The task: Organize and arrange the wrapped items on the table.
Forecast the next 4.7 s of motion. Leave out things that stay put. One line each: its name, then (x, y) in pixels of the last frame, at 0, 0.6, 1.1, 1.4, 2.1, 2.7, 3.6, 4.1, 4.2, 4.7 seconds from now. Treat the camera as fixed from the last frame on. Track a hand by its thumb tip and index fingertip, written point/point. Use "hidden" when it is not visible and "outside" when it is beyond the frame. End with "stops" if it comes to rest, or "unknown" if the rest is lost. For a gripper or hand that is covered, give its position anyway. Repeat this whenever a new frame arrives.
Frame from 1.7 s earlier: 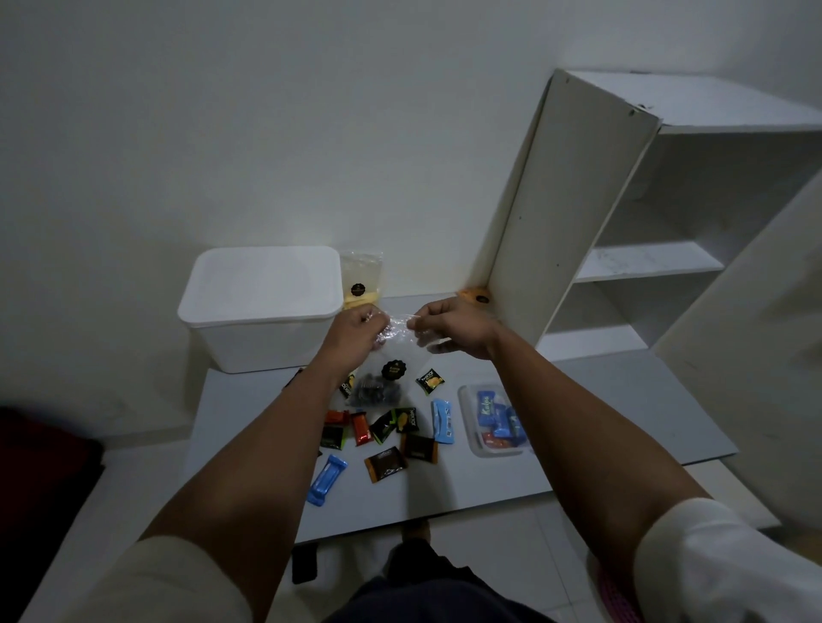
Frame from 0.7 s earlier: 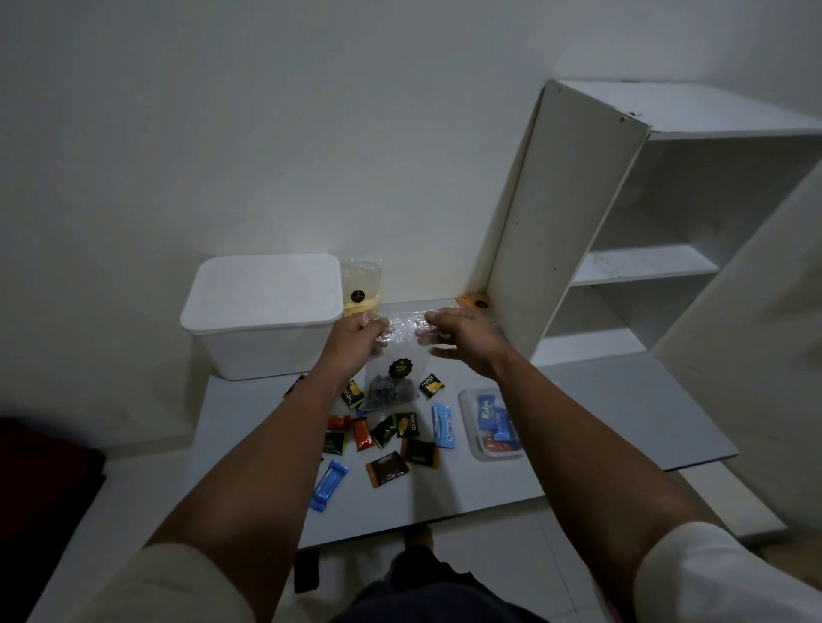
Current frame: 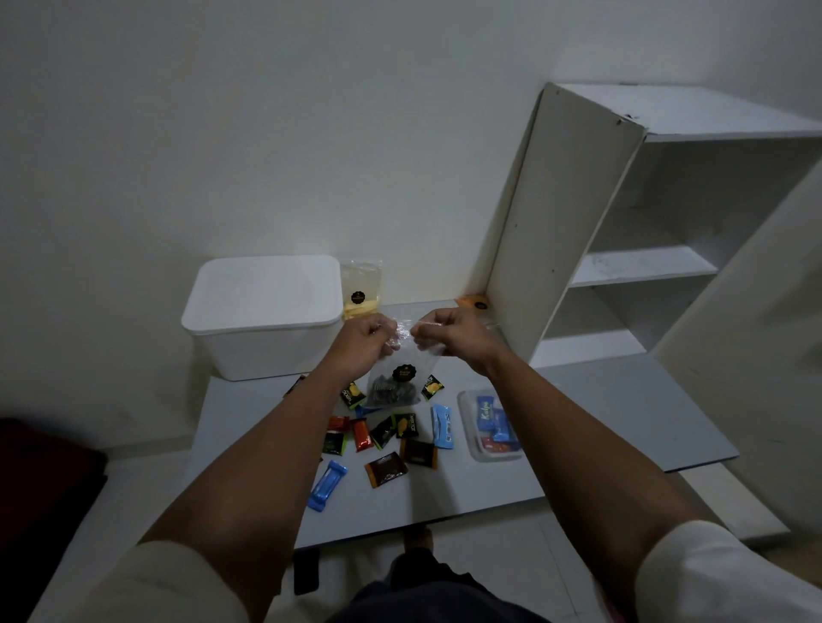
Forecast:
clear bag of dark snacks: (399, 369) (393, 375) (413, 368) (396, 357) (398, 366) (402, 371) (400, 367) (420, 324) (416, 319) (416, 299)
left hand: (390, 323)/(398, 332) (385, 321)/(393, 340) (392, 320)/(398, 323) (391, 317)/(397, 318) (391, 325)/(397, 330) (395, 320)/(401, 336) (404, 322)/(406, 332) (411, 306)/(414, 315) (400, 294)/(397, 292) (404, 293)/(409, 298)
right hand: (414, 330)/(416, 336) (408, 333)/(408, 340) (403, 323)/(406, 330) (404, 312)/(398, 323) (406, 329)/(406, 335) (411, 323)/(405, 327) (420, 325)/(420, 334) (433, 322)/(432, 326) (435, 314)/(435, 318) (424, 298)/(424, 287)

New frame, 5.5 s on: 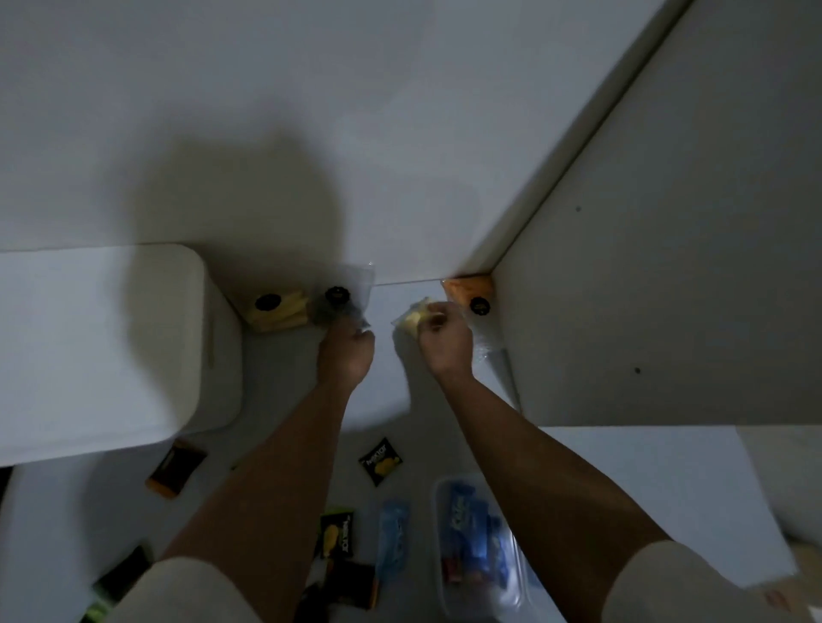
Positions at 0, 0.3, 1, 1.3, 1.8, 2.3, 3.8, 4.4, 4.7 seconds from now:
clear bag of yellow sticks: (416, 320) (438, 337) (417, 351) (407, 403) (337, 476) (271, 505) (260, 569) (268, 555) (290, 559)
left hand: (365, 333)/(364, 329) (413, 340)/(409, 315) (395, 384)/(387, 356) (388, 403)/(377, 417) (289, 562)/(293, 589) outside/(155, 604) outside outside outside
right hand: (427, 324)/(423, 314) (476, 372)/(466, 387) (448, 378)/(444, 387) (413, 420)/(414, 434) (339, 558)/(326, 531) outside outside outside outside

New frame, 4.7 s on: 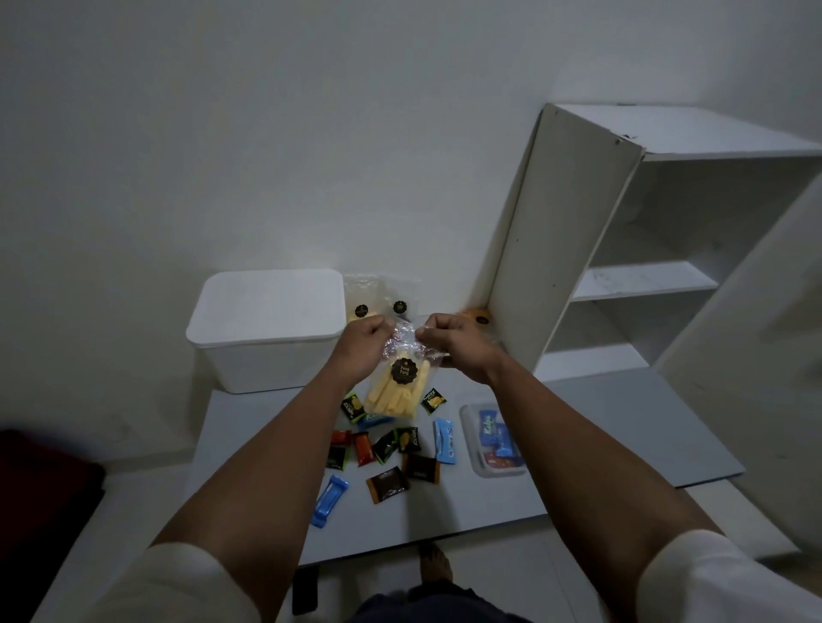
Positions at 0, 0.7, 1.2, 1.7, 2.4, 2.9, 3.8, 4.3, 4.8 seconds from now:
clear bag of yellow sticks: (401, 370) (428, 345) (446, 326) (458, 315) (448, 323) (428, 360) (417, 359) (431, 343) (447, 313)
left hand: (391, 320)/(397, 342) (414, 307)/(422, 319) (434, 297)/(438, 308) (453, 282)/(449, 297) (436, 298)/(440, 302) (422, 331)/(427, 336) (411, 326)/(415, 337) (425, 320)/(428, 331) (439, 296)/(441, 295)
right hand: (416, 334)/(421, 339) (464, 321)/(458, 326) (468, 305)/(468, 310) (465, 297)/(465, 300) (448, 308)/(445, 311) (429, 337)/(427, 344) (423, 342)/(419, 336) (434, 330)/(432, 325) (453, 317)/(453, 322)

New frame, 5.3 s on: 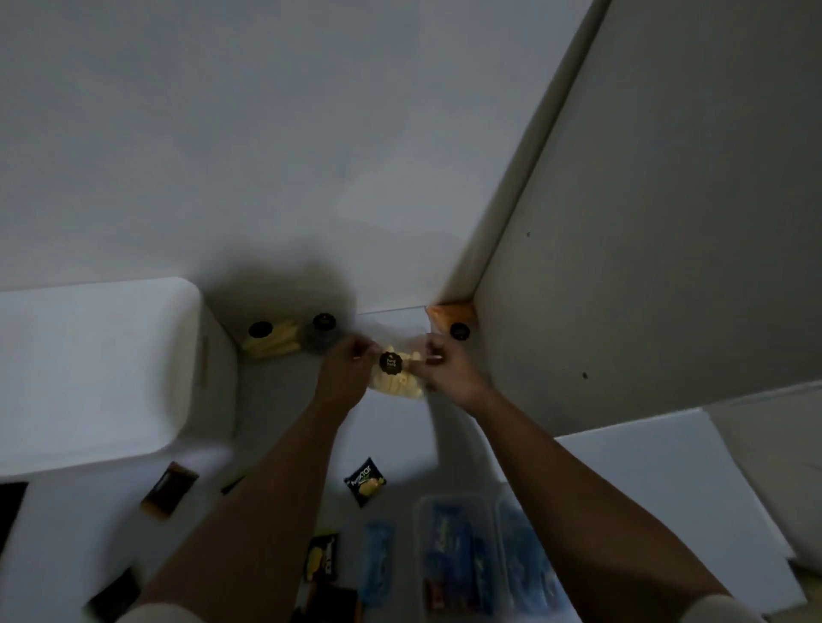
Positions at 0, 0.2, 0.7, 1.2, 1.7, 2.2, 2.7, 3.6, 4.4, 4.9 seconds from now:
clear bag of yellow sticks: (394, 365) (390, 346) (372, 319) (366, 322) stops
clear bag of orange snacks: (457, 329) (457, 329) (457, 329) (457, 329) (449, 337) (367, 458) (246, 615) outside outside outside
left hand: (376, 352)/(378, 356) (371, 346)/(373, 348) (359, 340)/(346, 349) (431, 357)/(424, 341) (427, 348)/(419, 345) (368, 419)/(374, 431) (212, 594)/(237, 613) outside outside outside
right hand: (406, 364)/(410, 354) (395, 357)/(393, 342) (395, 333)/(394, 309) (461, 372)/(459, 382) (460, 346)/(454, 362) (374, 423)/(379, 444) (234, 622)/outside outside outside outside

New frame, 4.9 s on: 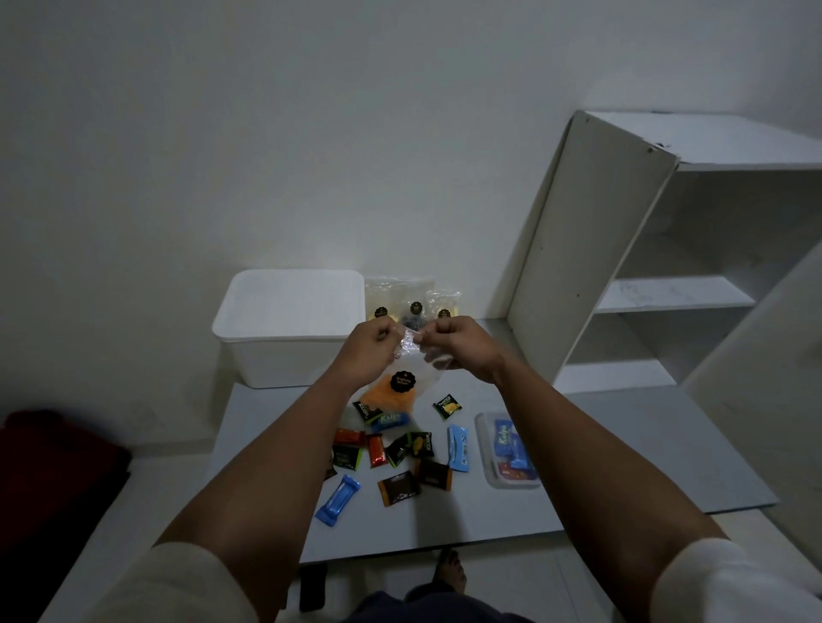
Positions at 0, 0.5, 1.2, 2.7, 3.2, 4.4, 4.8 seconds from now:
clear bag of orange snacks: (399, 376) (400, 372) (412, 366) (460, 368) (494, 339) (476, 308) (475, 310)
left hand: (401, 330)/(397, 347) (399, 330)/(401, 344) (399, 323)/(405, 332) (451, 330)/(455, 348) (483, 319)/(486, 328) (461, 323)/(455, 333) (439, 346)/(434, 351)
right hand: (417, 338)/(422, 347) (424, 342)/(430, 347) (441, 329)/(446, 339) (484, 345)/(481, 349) (504, 340)/(502, 340) (487, 318)/(495, 314) (472, 329)/(481, 328)

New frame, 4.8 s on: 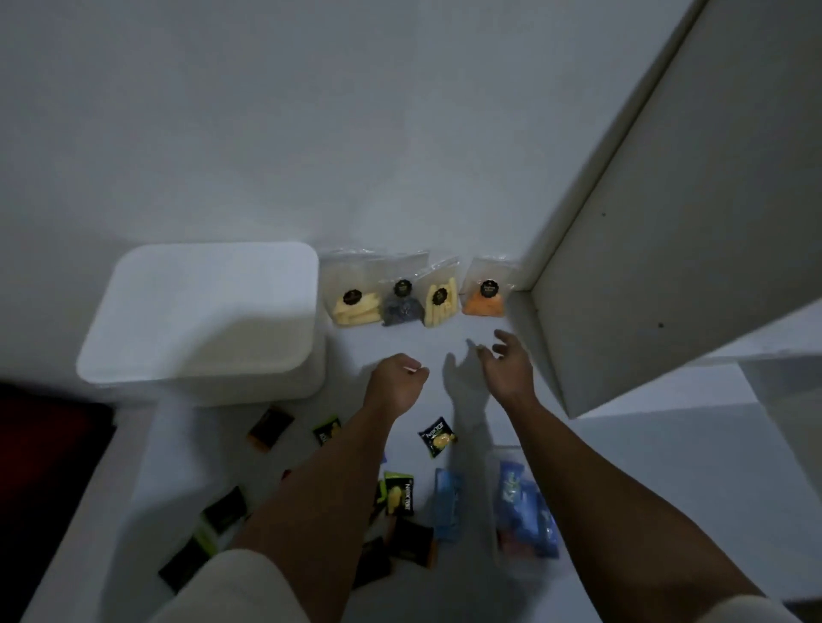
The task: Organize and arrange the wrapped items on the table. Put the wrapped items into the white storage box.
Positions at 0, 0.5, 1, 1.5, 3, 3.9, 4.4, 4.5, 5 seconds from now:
white storage box lid: (204, 310) (204, 310) (217, 310) (200, 298) (428, 369) stops
left hand: (426, 370)/(421, 372) (207, 372)/(223, 370) (118, 347)/(95, 334) (79, 325)/(73, 328) (360, 418)/(354, 397) (380, 406)/(358, 397) (305, 436)/(296, 418) (294, 438)/(287, 416) (366, 368)/(350, 341)
right hand: (477, 343)/(492, 333) (345, 376)/(370, 354) (292, 331)/(320, 320) (284, 333)/(299, 314) (519, 403)/(506, 393) (493, 399)/(499, 392) (438, 408)/(457, 394) (424, 411)/(443, 396) (402, 348)/(421, 336)

